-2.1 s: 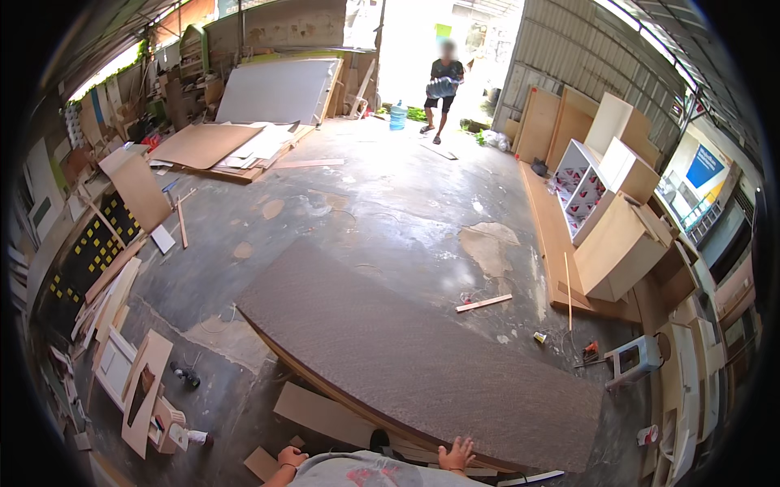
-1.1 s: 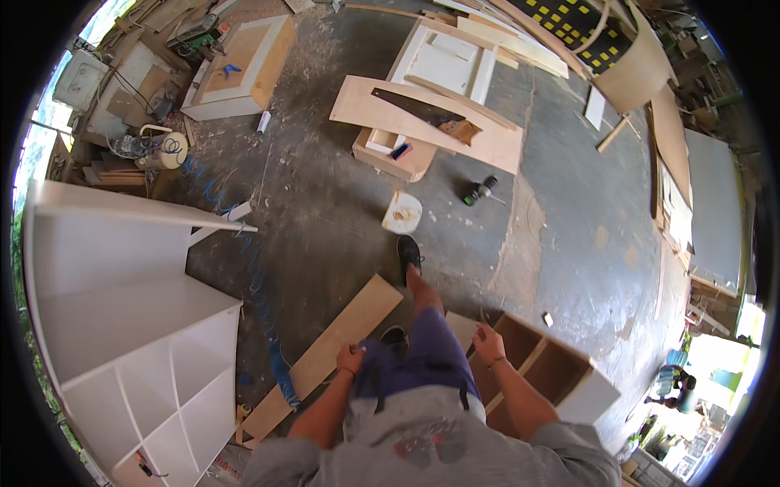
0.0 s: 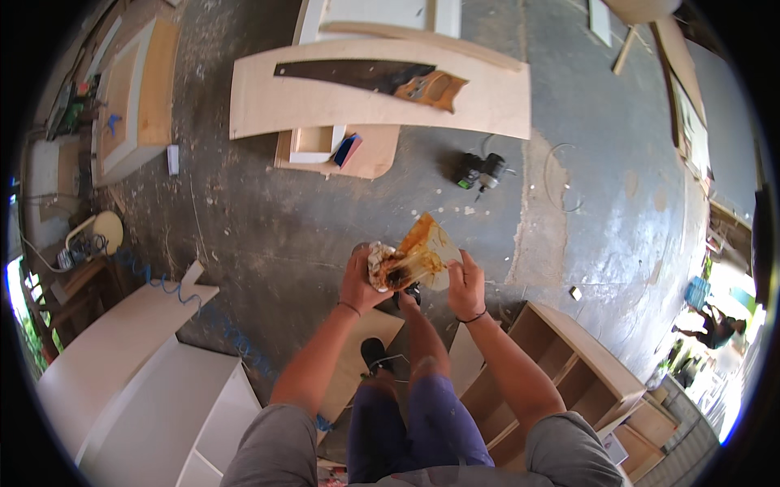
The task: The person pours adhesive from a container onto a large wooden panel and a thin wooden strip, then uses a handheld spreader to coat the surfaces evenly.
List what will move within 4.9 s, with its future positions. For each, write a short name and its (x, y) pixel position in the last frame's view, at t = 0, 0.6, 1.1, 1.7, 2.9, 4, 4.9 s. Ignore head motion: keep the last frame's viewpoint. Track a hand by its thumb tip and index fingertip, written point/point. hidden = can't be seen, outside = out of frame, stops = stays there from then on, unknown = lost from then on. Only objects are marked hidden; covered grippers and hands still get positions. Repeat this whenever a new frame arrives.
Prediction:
glue-stained adhesive bottle: (385, 269) outside outside outside (656, 461) outside outside
white plastic glue spreader: (428, 250) (551, 483) outside outside (515, 469) outside outside
left hand: (391, 283)/(376, 249) (438, 484)/(445, 476) outside outside/(654, 473) (658, 474)/(679, 442) outside/(617, 477) outside/(612, 482)
right hand: (452, 263)/(448, 255) (572, 466)/(583, 451) outside outside (504, 472)/(508, 459) outside outside

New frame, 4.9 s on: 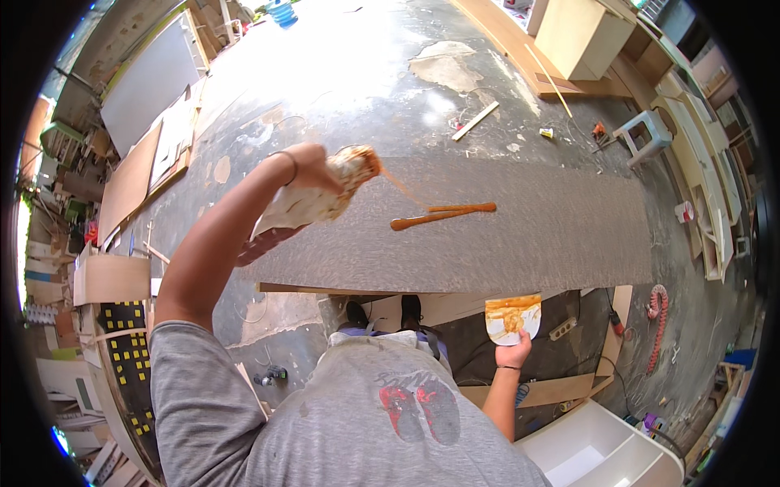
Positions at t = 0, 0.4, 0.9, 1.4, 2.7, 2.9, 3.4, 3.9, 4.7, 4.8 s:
glue-stained adhesive bottle: (307, 201) (265, 224) (265, 245) (225, 328) (300, 361) stops
white plastic glue spreader: (513, 318) (472, 229) (367, 210) (408, 212) (463, 216) (474, 221) (498, 268) (493, 275) (348, 197) (311, 202)
left hand: (336, 193)/(312, 176) (287, 215)/(268, 201) (283, 239)/(267, 218) (242, 328)/(227, 320) (324, 357)/(326, 371) (325, 363)/(337, 373) (239, 258)/(236, 256) (260, 252)/(248, 253) (274, 253)/(261, 255) (274, 252)/(261, 253)
right hand: (521, 329)/(523, 312) (481, 245)/(483, 226) (393, 214)/(378, 204) (416, 212)/(416, 205) (465, 219)/(466, 209) (482, 220)/(476, 216) (514, 271)/(504, 267) (512, 281)/(506, 273) (344, 212)/(350, 196) (312, 213)/(316, 202)

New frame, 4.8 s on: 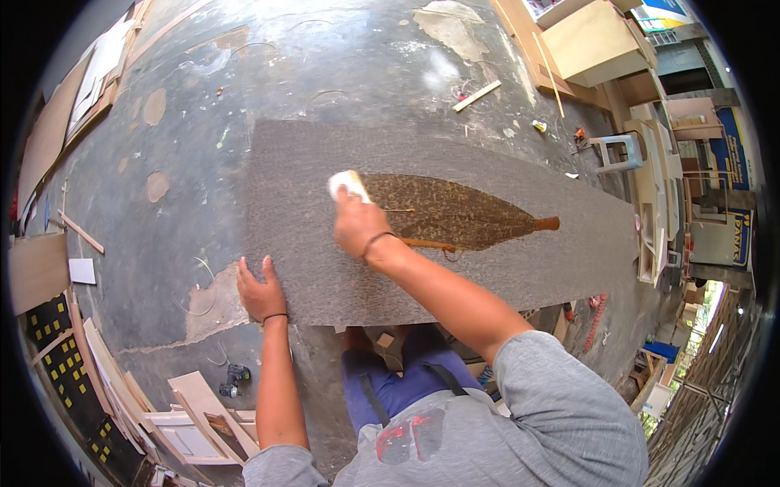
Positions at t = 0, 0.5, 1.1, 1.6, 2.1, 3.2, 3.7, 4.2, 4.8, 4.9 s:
white plastic glue spreader: (349, 189) (370, 264) (422, 229) (413, 257) (276, 203) (269, 98) (366, 162) (313, 122) (361, 146) (362, 110)
right hand: (354, 210)/(354, 189) (405, 282)/(386, 260) (445, 236)/(431, 220) (413, 234)/(405, 233) (284, 185)/(275, 174) (283, 93)/(283, 75) (382, 172)/(384, 146) (333, 118)/(333, 101) (381, 145)/(385, 124) (377, 116)/(384, 98)

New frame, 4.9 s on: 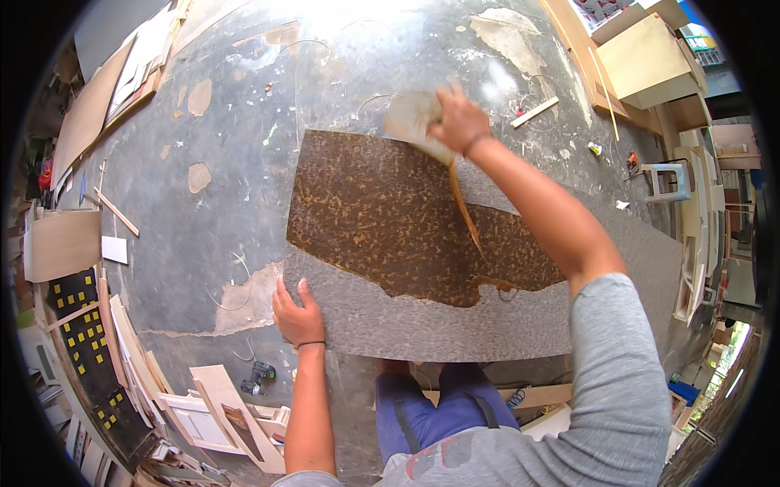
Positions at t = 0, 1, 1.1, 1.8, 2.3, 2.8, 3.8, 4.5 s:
white plastic glue spreader: (419, 123) (505, 264) (504, 271) (527, 231) (564, 280) (587, 203) (602, 191) (617, 197)
left hand: (303, 283)/(280, 279) (293, 285)/(269, 281) (294, 284)/(270, 280) (285, 282)/(263, 278) (279, 285)/(258, 281) (273, 282)/(253, 278) (267, 280)/(246, 276) (260, 281)/(241, 277)
right hand: (435, 131)/(443, 111) (525, 253)/(531, 235) (522, 265)/(525, 246) (544, 235)/(548, 214) (574, 270)/(581, 256) (596, 214)/(606, 199) (610, 201)/(621, 184) (623, 205)/(634, 192)

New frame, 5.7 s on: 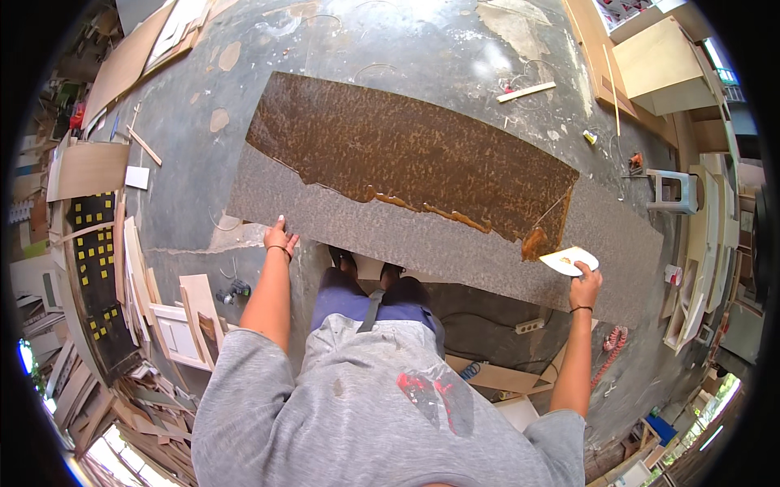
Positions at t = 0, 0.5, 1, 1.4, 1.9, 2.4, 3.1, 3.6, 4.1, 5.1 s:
white plastic glue spreader: (568, 261) (552, 230) (436, 182) (348, 158) (420, 192) (250, 151) (267, 180) (219, 241) (303, 206) (290, 199)
left hand: (279, 216)/(277, 222) (246, 219)/(238, 228) (247, 218)/(247, 226) (251, 219)/(255, 221) (259, 220)/(261, 223) (262, 225)/(266, 224) (259, 227)/(264, 230) (277, 287)/(282, 285) (343, 253)/(345, 261) (354, 243)/(361, 251)
right hand: (575, 277)/(575, 263) (546, 243)/(552, 228) (427, 200)/(438, 183) (354, 190)/(348, 169) (403, 204)/(422, 184) (248, 168)/(257, 161) (270, 201)/(275, 183) (232, 250)/(228, 234) (312, 224)/(304, 201) (314, 224)/(295, 203)

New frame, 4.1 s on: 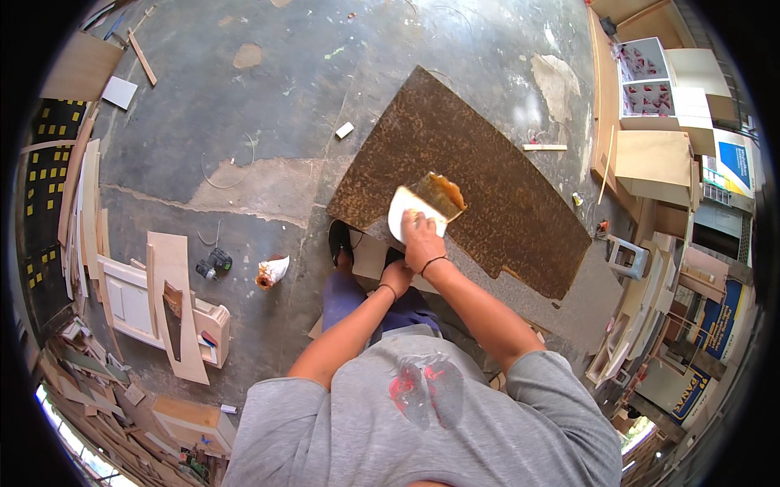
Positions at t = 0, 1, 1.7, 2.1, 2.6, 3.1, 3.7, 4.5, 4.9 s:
white plastic glue spreader: (414, 213) (428, 210) (390, 251) (486, 243) (450, 237) (489, 237) (496, 254) (475, 323) (497, 316)
left hand: (418, 265)/(410, 271) (435, 260)/(438, 268) (456, 271)/(448, 276) (467, 271)/(462, 279) (472, 274)/(466, 278) (434, 319)/(433, 316) (402, 396)/(403, 397) (430, 383)/(429, 383) (444, 378)/(442, 376)
right hand: (420, 235)/(416, 208) (447, 245)/(432, 216) (409, 269)/(391, 248) (484, 265)/(476, 240) (460, 262)/(447, 238) (497, 258)/(488, 236) (507, 272)/(498, 252) (493, 327)/(478, 314) (509, 324)/(497, 311)

